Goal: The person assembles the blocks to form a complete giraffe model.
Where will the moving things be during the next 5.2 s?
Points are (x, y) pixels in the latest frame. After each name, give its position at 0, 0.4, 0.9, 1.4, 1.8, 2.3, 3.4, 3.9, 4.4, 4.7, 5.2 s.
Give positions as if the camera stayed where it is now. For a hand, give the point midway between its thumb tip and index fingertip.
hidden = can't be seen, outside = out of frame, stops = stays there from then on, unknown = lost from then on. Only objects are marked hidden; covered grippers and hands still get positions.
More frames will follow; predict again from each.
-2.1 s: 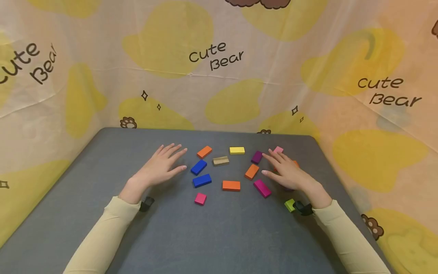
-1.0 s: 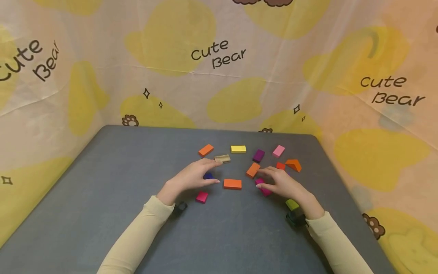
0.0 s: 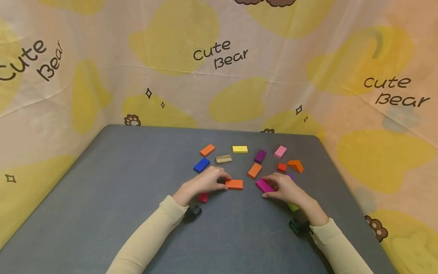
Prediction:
orange rectangular block: (234, 184) (234, 184) (235, 184) (234, 182) (230, 184) (227, 191) (225, 194) stops
magenta rectangular block: (265, 186) (265, 187) (264, 186) (264, 186) (264, 186) (264, 186) (264, 187) (264, 187) (264, 187) (258, 181) (236, 179)
left hand: (228, 185) (228, 185) (227, 184) (226, 182) (221, 185) (218, 191) (217, 192) (215, 204) stops
right hand: (260, 189) (263, 191) (263, 191) (263, 190) (263, 190) (263, 191) (263, 191) (265, 192) (266, 192) (259, 188) (237, 184)

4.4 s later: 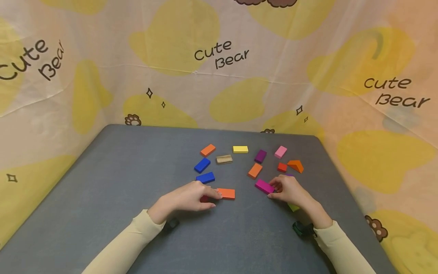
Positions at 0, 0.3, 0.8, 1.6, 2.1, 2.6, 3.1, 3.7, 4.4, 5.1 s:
magenta rectangular block: (264, 186) (259, 181) (237, 179) (225, 184) (225, 185) (226, 185) (226, 185) (226, 184) stops
left hand: (215, 205) (215, 204) (215, 204) (215, 204) (215, 204) (215, 204) (215, 204) (215, 202) (220, 192) (220, 194)
right hand: (266, 192) (260, 188) (238, 183) (227, 186) (227, 186) (227, 185) (228, 185) (229, 185) (255, 169) (254, 169)

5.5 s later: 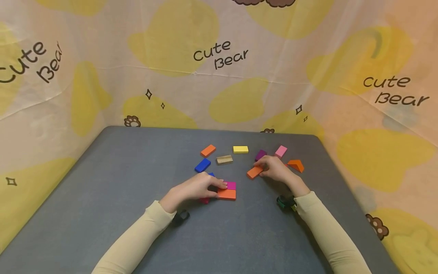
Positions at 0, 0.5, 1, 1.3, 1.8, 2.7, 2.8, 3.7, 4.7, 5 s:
orange rectangular block: (255, 172) (254, 173) (254, 173) (253, 176) (250, 188) (245, 195) stops
right hand: (255, 171) (255, 172) (255, 172) (254, 177) (252, 190) (247, 198) (247, 198) (242, 174) (227, 158) (226, 159)

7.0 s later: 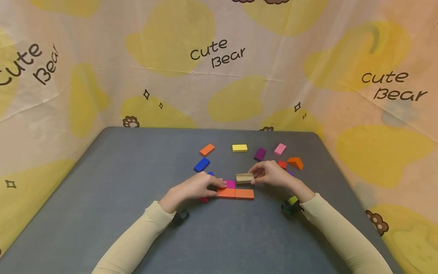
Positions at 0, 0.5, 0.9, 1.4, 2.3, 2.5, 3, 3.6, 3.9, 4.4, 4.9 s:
right hand: (248, 179) (248, 184) (248, 184) (248, 184) (254, 178) (269, 171) (292, 177) (291, 179) (291, 180) (291, 179) (283, 180)

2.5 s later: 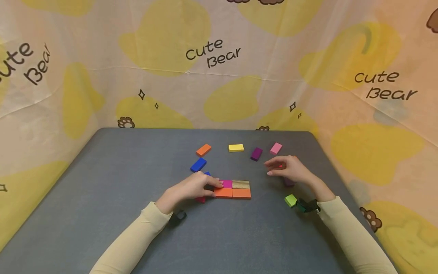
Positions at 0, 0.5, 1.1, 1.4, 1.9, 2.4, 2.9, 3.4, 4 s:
violet rectangular block: (288, 182) (288, 182) (287, 178) (287, 178) (288, 177) (280, 177) (262, 189) (253, 200) (250, 207)
right hand: (265, 171) (288, 176) (287, 178) (287, 179) (287, 178) (279, 179) (261, 190) (252, 200) (249, 208)

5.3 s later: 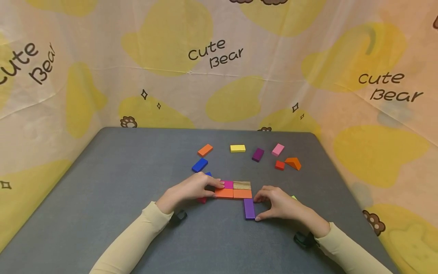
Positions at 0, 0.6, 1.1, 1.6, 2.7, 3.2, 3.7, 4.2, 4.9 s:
blue rectangular block: (209, 174) (209, 174) (209, 174) (209, 174) (205, 179) (204, 180) (204, 180) (208, 186) (216, 206)
left hand: (218, 193) (218, 193) (218, 193) (218, 192) (204, 179) (202, 179) (202, 180) (207, 187) (214, 208)
right hand: (252, 212) (252, 197) (239, 195) stops

